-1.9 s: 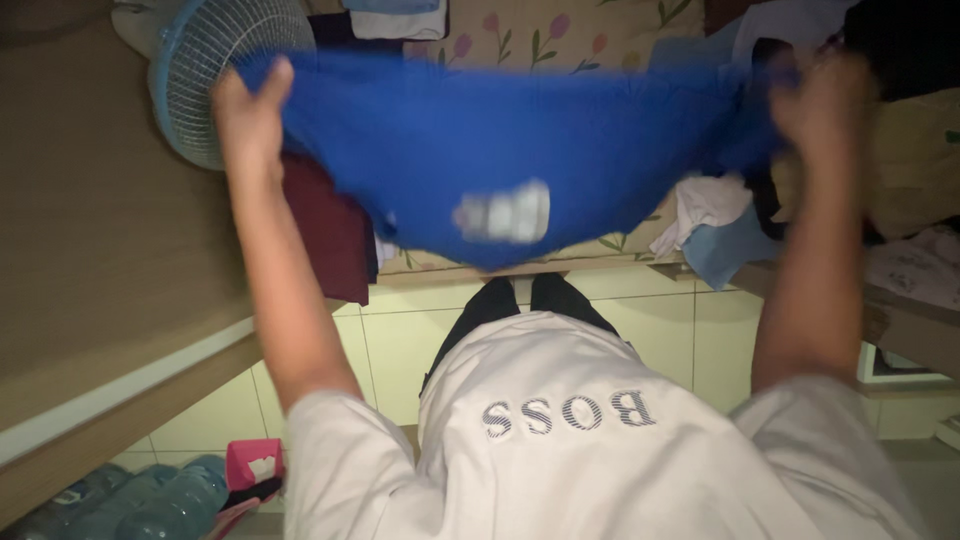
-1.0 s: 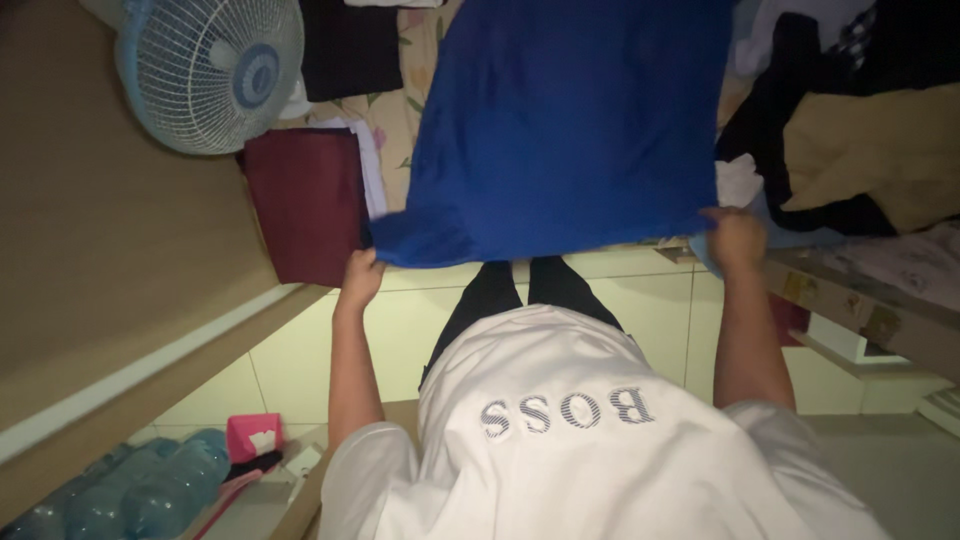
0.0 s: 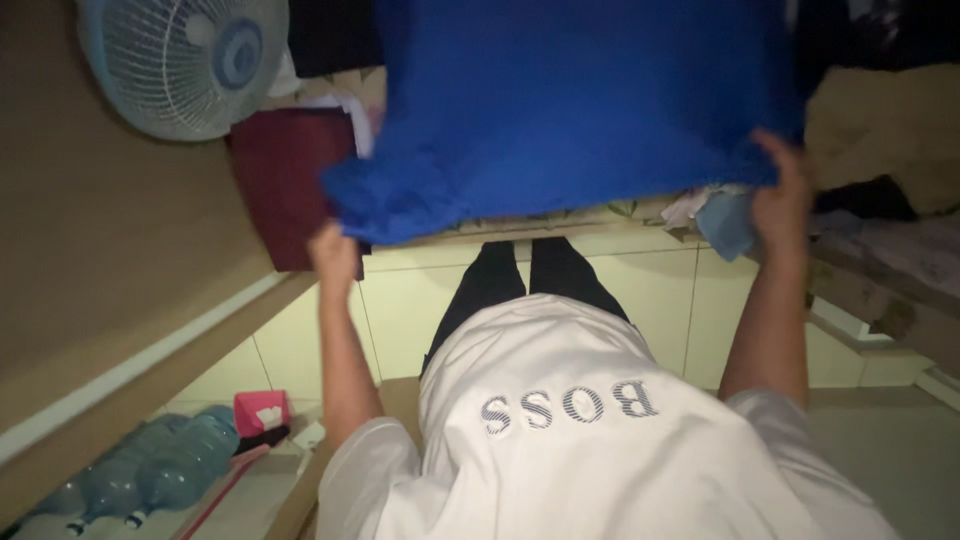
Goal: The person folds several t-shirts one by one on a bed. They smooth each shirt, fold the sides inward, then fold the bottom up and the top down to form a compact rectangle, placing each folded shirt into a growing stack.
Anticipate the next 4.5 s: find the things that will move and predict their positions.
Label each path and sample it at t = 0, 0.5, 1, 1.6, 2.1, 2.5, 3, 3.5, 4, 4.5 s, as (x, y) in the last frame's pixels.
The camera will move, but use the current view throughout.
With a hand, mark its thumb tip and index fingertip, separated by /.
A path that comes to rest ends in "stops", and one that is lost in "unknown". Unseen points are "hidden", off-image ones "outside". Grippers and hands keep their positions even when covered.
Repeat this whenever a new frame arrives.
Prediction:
blue t-shirt: (578, 98) (558, 108) (569, 83) (578, 83) (582, 75) (570, 64) (568, 59) (545, 50) (544, 53) (547, 58)
left hand: (342, 234)/(344, 238) (374, 187)/(376, 188) (407, 150)/(391, 146) (393, 164)/(390, 157) (391, 175)/(390, 172) (404, 178)/(392, 150) (451, 172)/(427, 143) (451, 172)/(426, 140) (424, 154)/(431, 152) (389, 118)/(378, 123)
right hand: (768, 192)/(760, 138) (739, 157)/(743, 132) (739, 89)/(760, 70) (760, 87)/(773, 94) (771, 81)/(783, 85) (744, 70)/(778, 42) (455, 78)/(470, 94) (448, 61)/(464, 14) (433, 65)/(425, 54) (458, 162)/(441, 156)

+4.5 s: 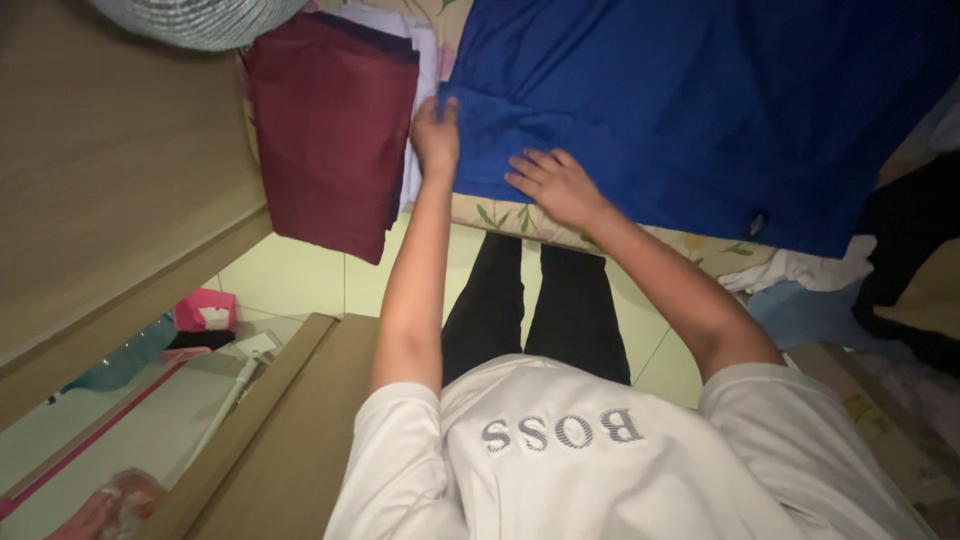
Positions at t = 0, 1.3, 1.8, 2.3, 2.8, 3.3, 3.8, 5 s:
blue t-shirt: (675, 105) (702, 34) (703, 51) (736, 59) (696, 113) (694, 122) (687, 118) (713, 110)
left hand: (456, 98)/(438, 94) outside outside outside (466, 108)/(465, 115) (490, 9)/outside outside (489, 61)/(477, 14)

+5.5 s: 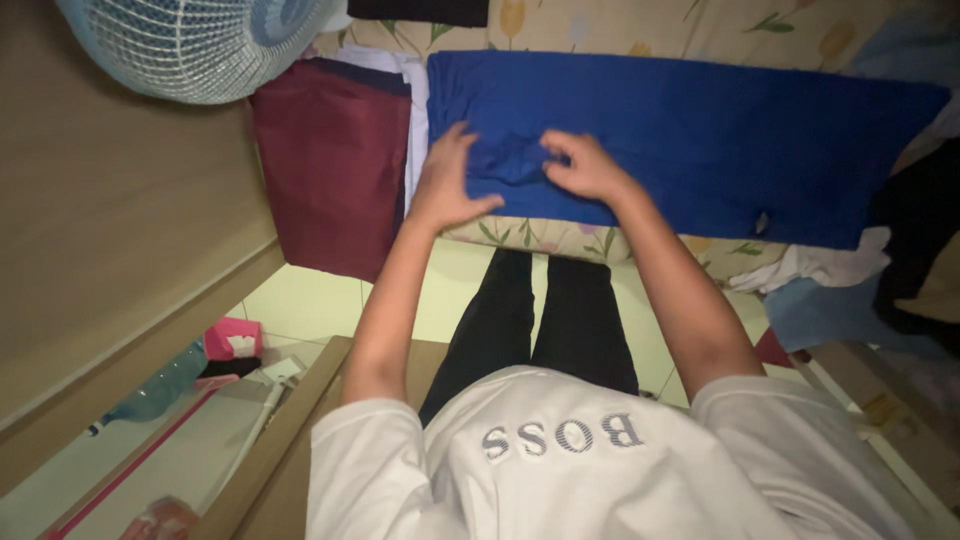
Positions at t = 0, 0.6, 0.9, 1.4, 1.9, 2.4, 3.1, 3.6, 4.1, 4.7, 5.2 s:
blue t-shirt: (667, 147) (668, 147) (670, 143) (696, 150) (698, 148) (706, 141) (578, 144) (550, 154) (543, 136) (513, 160) (519, 131)
left hand: (483, 192)/(472, 148) (487, 141)/(477, 125) (444, 90)/(437, 82) (514, 131)/(503, 87) (639, 181)/(652, 132) (682, 216)/(702, 172) (460, 138)/(491, 134) (535, 206)/(523, 174) (578, 220)/(595, 174) (501, 225)/(503, 224) (505, 195)/(461, 178)
right hand: (548, 170)/(541, 153) (558, 159)/(550, 152) (560, 102)/(567, 86) (600, 133)/(623, 99) (852, 169)/(927, 176) (889, 166)/(903, 155) (502, 195)/(521, 133) (671, 119)/(648, 89) (681, 107)/(644, 94) (509, 97)/(513, 74) (492, 148)/(477, 111)

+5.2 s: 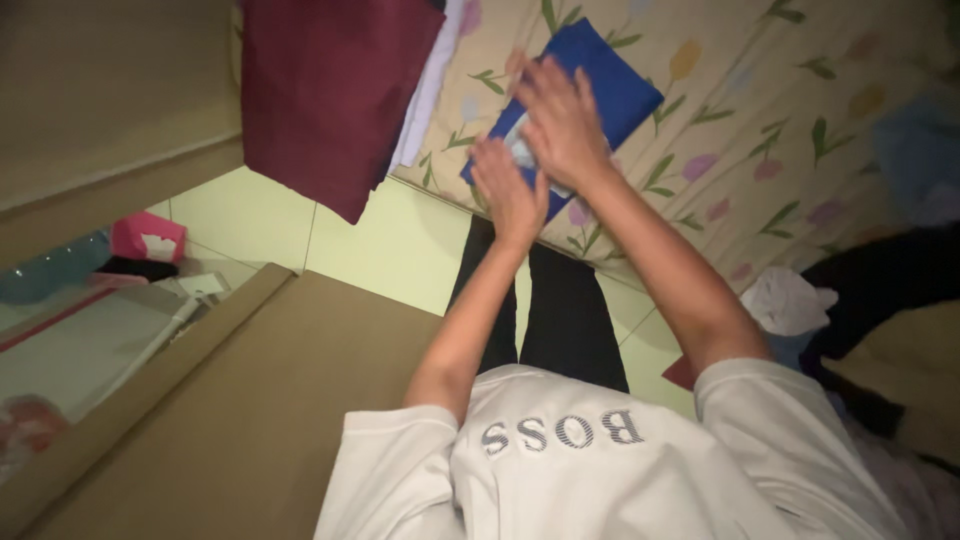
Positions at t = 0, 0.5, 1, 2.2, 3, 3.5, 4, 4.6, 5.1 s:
blue t-shirt: (578, 112) (570, 129) (624, 136) (644, 103) outside outside stops
tan t-shirt with green print: (907, 368) (907, 368) (907, 368) (907, 368) (907, 368) (907, 368) (907, 368) outside outside
left hand: (534, 174)/(494, 143) (562, 185)/(525, 150) (489, 114)/(554, 121) (566, 89)/(547, 60) outside outside (643, 199)/(655, 172) (601, 177)/(599, 161) (681, 216)/(697, 199)
right hand: (538, 121)/(535, 76) (574, 176)/(599, 154) (627, 211)/(599, 175) (649, 132)/(674, 119) unknown

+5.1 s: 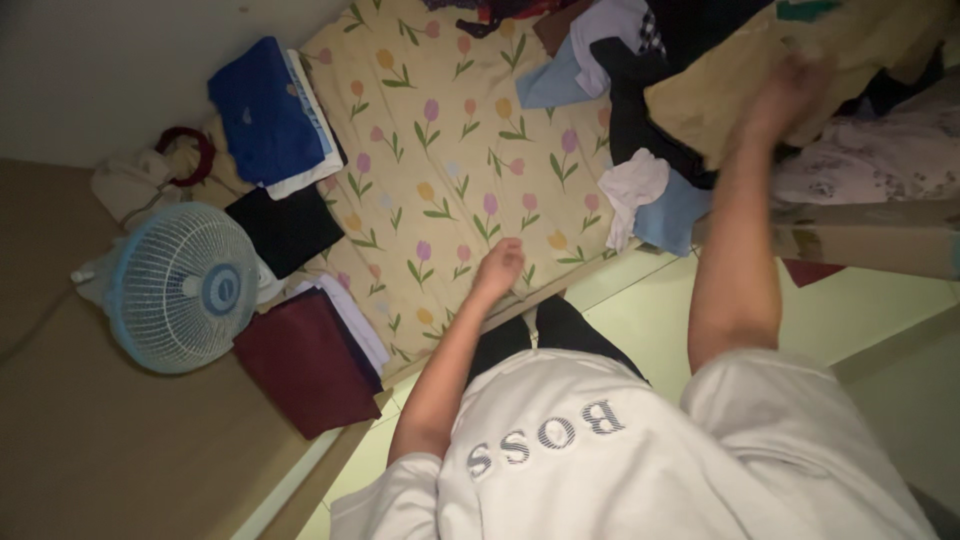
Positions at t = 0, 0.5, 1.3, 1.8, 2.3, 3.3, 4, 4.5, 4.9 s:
tan t-shirt with green print: (765, 67) (546, 230) (477, 308) (515, 359) (477, 259) (477, 251) (479, 259) (490, 260) (490, 264)
left hand: (521, 257)/(519, 241) (484, 228)/(478, 202) (314, 373)/(313, 370) (322, 483)/(324, 458) unknown
right hand: (791, 53)/(819, 47) (567, 199)/(570, 179) (662, 162)/(641, 149) (747, 284)/(721, 273) (569, 145)/(570, 125) (630, 252)/(628, 253) (631, 286)/(632, 293) (678, 252)/(671, 251) (654, 260)/(658, 260)

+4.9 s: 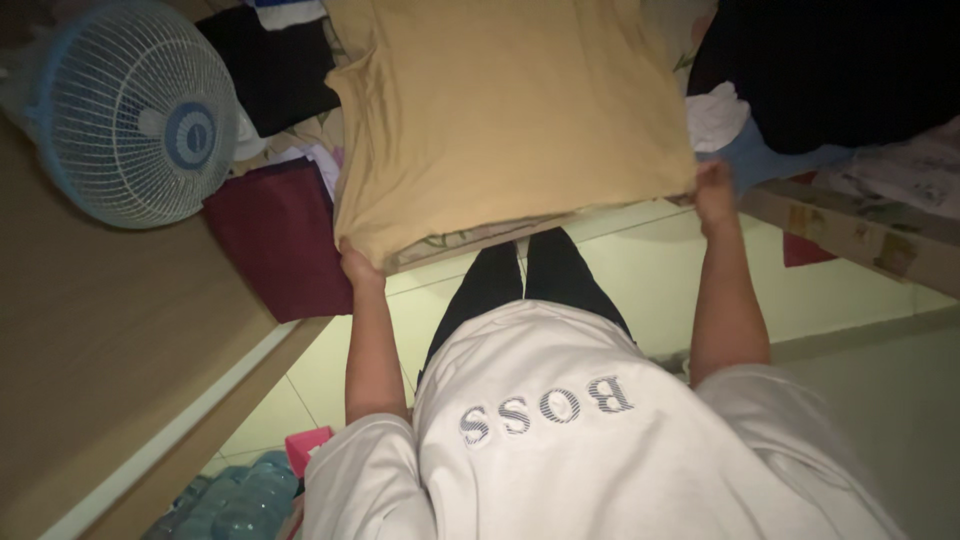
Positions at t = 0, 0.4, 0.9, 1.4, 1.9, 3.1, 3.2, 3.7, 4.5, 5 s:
tan t-shirt with green print: (510, 112) (526, 100) (81, 84) (513, 107) (513, 132) (518, 117) (522, 114) (526, 110) (502, 112) (504, 103)
left hand: (341, 231)/(354, 227) (335, 221)/(356, 209) (74, 171)/(41, 122) (360, 246)/(360, 243) (385, 254)/(395, 252) (369, 212)/(368, 213) (370, 219)/(370, 221) (379, 230)/(378, 232) (426, 221)/(419, 199) (372, 172)/(361, 165)

